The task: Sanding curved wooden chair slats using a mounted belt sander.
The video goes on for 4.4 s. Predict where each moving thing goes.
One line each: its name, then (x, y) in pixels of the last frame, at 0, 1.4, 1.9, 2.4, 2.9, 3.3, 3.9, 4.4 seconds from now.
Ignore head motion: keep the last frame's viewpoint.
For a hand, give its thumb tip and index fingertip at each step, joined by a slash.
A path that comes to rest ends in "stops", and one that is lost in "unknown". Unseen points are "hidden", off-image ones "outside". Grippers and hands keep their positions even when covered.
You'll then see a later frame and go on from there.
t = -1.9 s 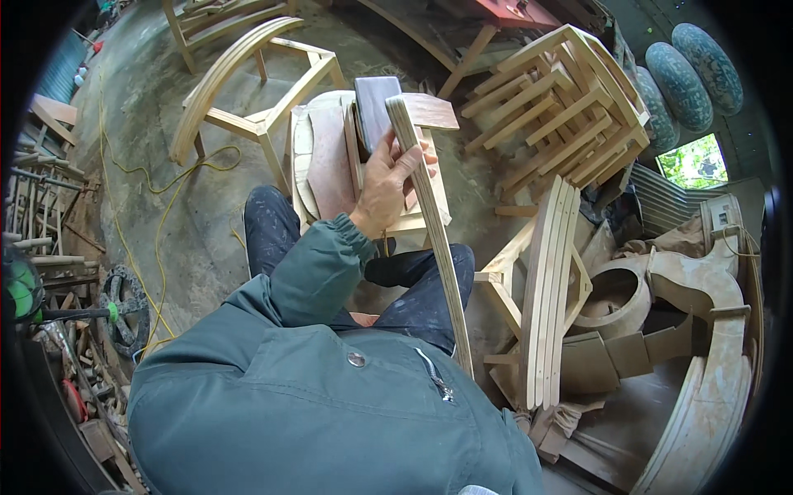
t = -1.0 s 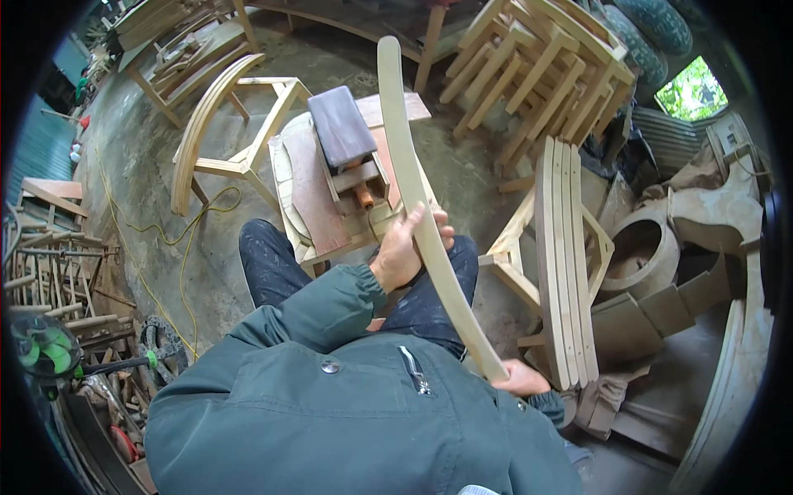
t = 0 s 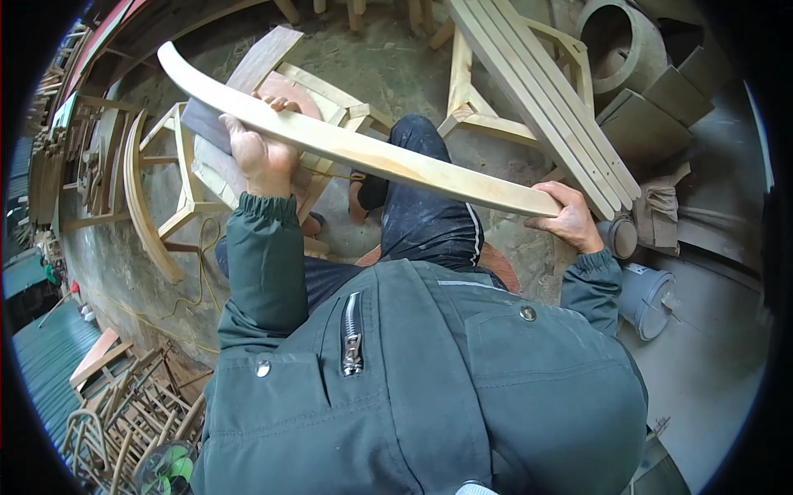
curved wooden slat: (344, 147) (561, 74) (546, 67) (568, 82) (525, 41) stops
curved wooden slat: (136, 198) (136, 198) (136, 198) (136, 198) (136, 198) (136, 198) (134, 214) (148, 199)
bundle of curved wooden slats: (129, 198) (129, 198) (129, 198) (129, 198) (129, 198) (129, 198) (127, 218) (142, 208)
left hand: (221, 122)/(255, 99) (330, 186)/(330, 179) (344, 182)/(345, 176) (318, 182)/(321, 175) (317, 176)/(317, 167) (199, 254)/(196, 252) (182, 261)/(160, 273) (209, 236)/(185, 243)
right hand: (528, 225)/(531, 195) (585, 119)/(593, 114) (555, 85)/(562, 86) (571, 97)/(577, 96) (557, 98)/(560, 88) (512, 111)/(513, 94) (528, 117)/(522, 102) (476, 117)/(467, 103)

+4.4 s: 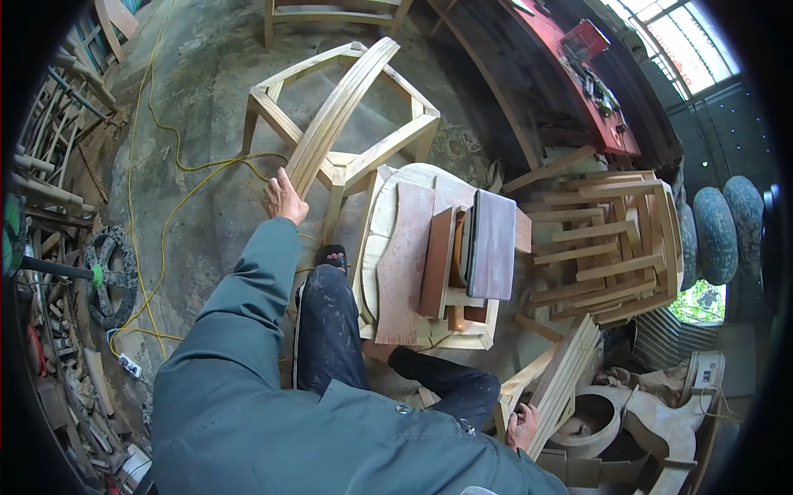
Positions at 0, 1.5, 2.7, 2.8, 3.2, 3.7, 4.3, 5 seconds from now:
curved wooden slat: (341, 109) (536, 326) (506, 291) (502, 278) (494, 250) (507, 316) (505, 322) (489, 271)
bundle of curved wooden slats: (330, 103) (347, 138) stops
left hand: (297, 202)/(280, 169) (563, 366)/(555, 333) (515, 213)/(499, 174) (507, 191)/(490, 156) (487, 149)/(474, 124) (519, 235)/(505, 197) (523, 253)/(509, 210) (486, 161)/(475, 132)
right hand: (516, 416)/(522, 406) (496, 456)/(515, 444) (493, 415)/(515, 395) (496, 393)/(522, 369) (500, 335)/(523, 299) (481, 441)/(512, 419) (473, 453)/(507, 433) (470, 421)/(498, 403)

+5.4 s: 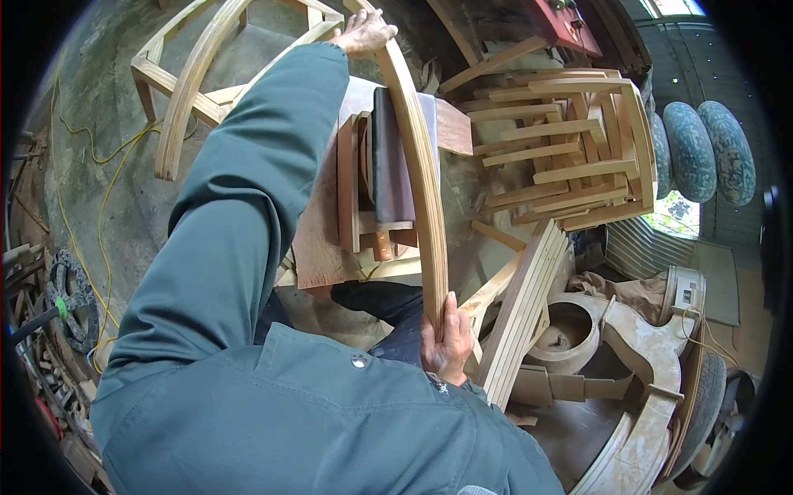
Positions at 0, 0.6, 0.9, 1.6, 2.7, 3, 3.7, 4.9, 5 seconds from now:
curved wooden slat: (420, 155) (399, 100) (398, 76) (410, 101) (413, 107) (404, 130) (405, 178) (409, 164) (411, 182)
left hand: (366, 23)/(352, 1) (385, 29)/(371, 4) (400, 28)/(381, 3) (426, 109)/(417, 60) (433, 69)/(422, 5) (419, 90)/(410, 33) (411, 260)/(415, 215) (419, 201)/(414, 146) (423, 240)/(419, 189)
right hand: (420, 317)/(443, 290) (404, 204)/(427, 167) (400, 149)/(422, 113) (399, 226)/(428, 197) (399, 193)/(433, 164) (386, 229)/(421, 203) (371, 336)/(393, 317) (385, 311)/(408, 290) (386, 336)/(408, 314)

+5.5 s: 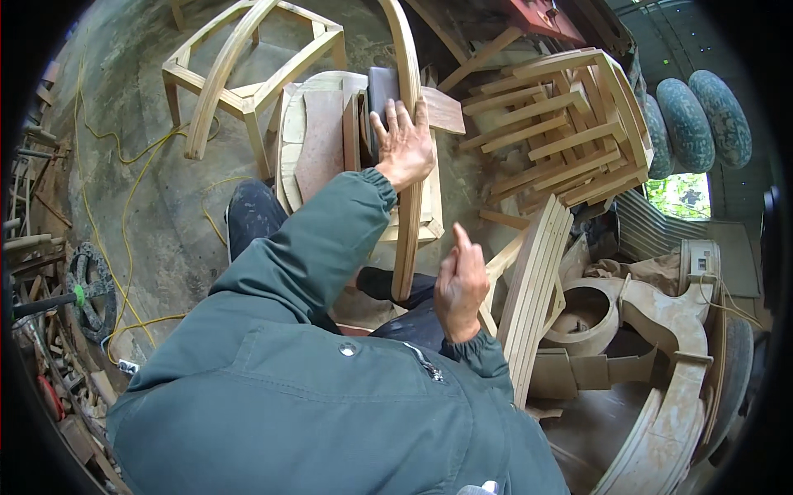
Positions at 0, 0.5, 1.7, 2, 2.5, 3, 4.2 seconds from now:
curved wooden slat: (413, 130) (417, 111) (392, 41) (394, 56) (447, 192) (419, 235) (406, 290)
left hand: (425, 139)/(412, 99) (429, 118)/(410, 78) (401, 31)/(383, 13) (410, 59)/(390, 33) (475, 264)/(455, 193) (426, 198)/(440, 215) (394, 136)/(383, 102)
right hand: (448, 257)/(454, 227) (405, 250)/(436, 216) (397, 77)/(407, 51) (412, 128)/(422, 93) (453, 371)/(475, 341) (450, 398)/(468, 368) (461, 408)/(469, 404)

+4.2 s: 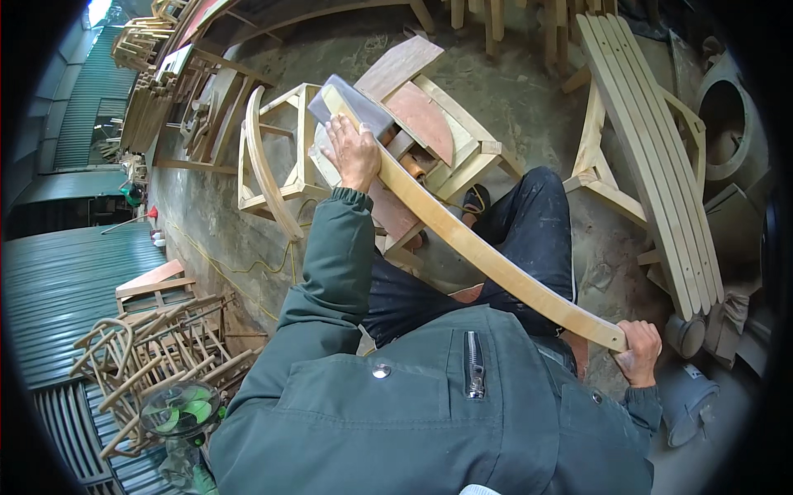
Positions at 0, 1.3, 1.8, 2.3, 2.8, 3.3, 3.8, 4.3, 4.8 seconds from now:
curved wooden slat: (456, 235) (444, 210) (432, 202) (394, 163) (365, 127) (359, 135) (383, 160) (333, 118) (310, 91)
left hand: (363, 127)/(337, 116) (348, 113)/(323, 101) (345, 111)/(321, 98) (316, 69)/(301, 60) (319, 68)/(301, 59) (350, 107)/(323, 91) (365, 126)/(336, 108) (307, 81)/(289, 71) (300, 64)/(297, 62)
right hand: (615, 336)/(622, 327) (618, 305)/(619, 292) (610, 308)/(610, 283) (547, 276)/(533, 231) (465, 210)/(452, 164) (462, 213)/(450, 169) (513, 266)/(504, 236) (413, 193)/(391, 171) (358, 137)/(337, 122)

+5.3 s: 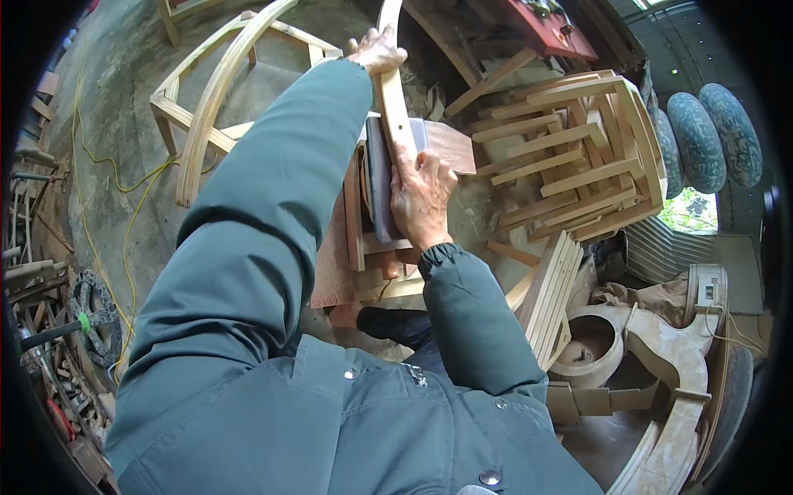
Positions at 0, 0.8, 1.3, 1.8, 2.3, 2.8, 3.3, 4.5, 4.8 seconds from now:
curved wooden slat: (389, 80) (400, 121) (386, 70) (391, 140) (418, 269) (418, 208) (416, 140) (447, 247) (405, 141)
left hand: (401, 52)/(389, 27) (415, 97)/(408, 61) (398, 43)/(389, 21) (399, 108)/(389, 69) (438, 320)/(425, 274) (408, 316)/(385, 267) (364, 314)/(352, 278) (399, 319)/(407, 301) (347, 286)/(355, 273)
right hand: (401, 177)/(400, 142) (403, 242)/(404, 214) (398, 151)/(394, 119) (418, 261)/(414, 232) (445, 414)/(460, 387) (443, 348)/(466, 315) (434, 200)/(429, 186) (472, 368)/(446, 367) (433, 209)/(395, 213)

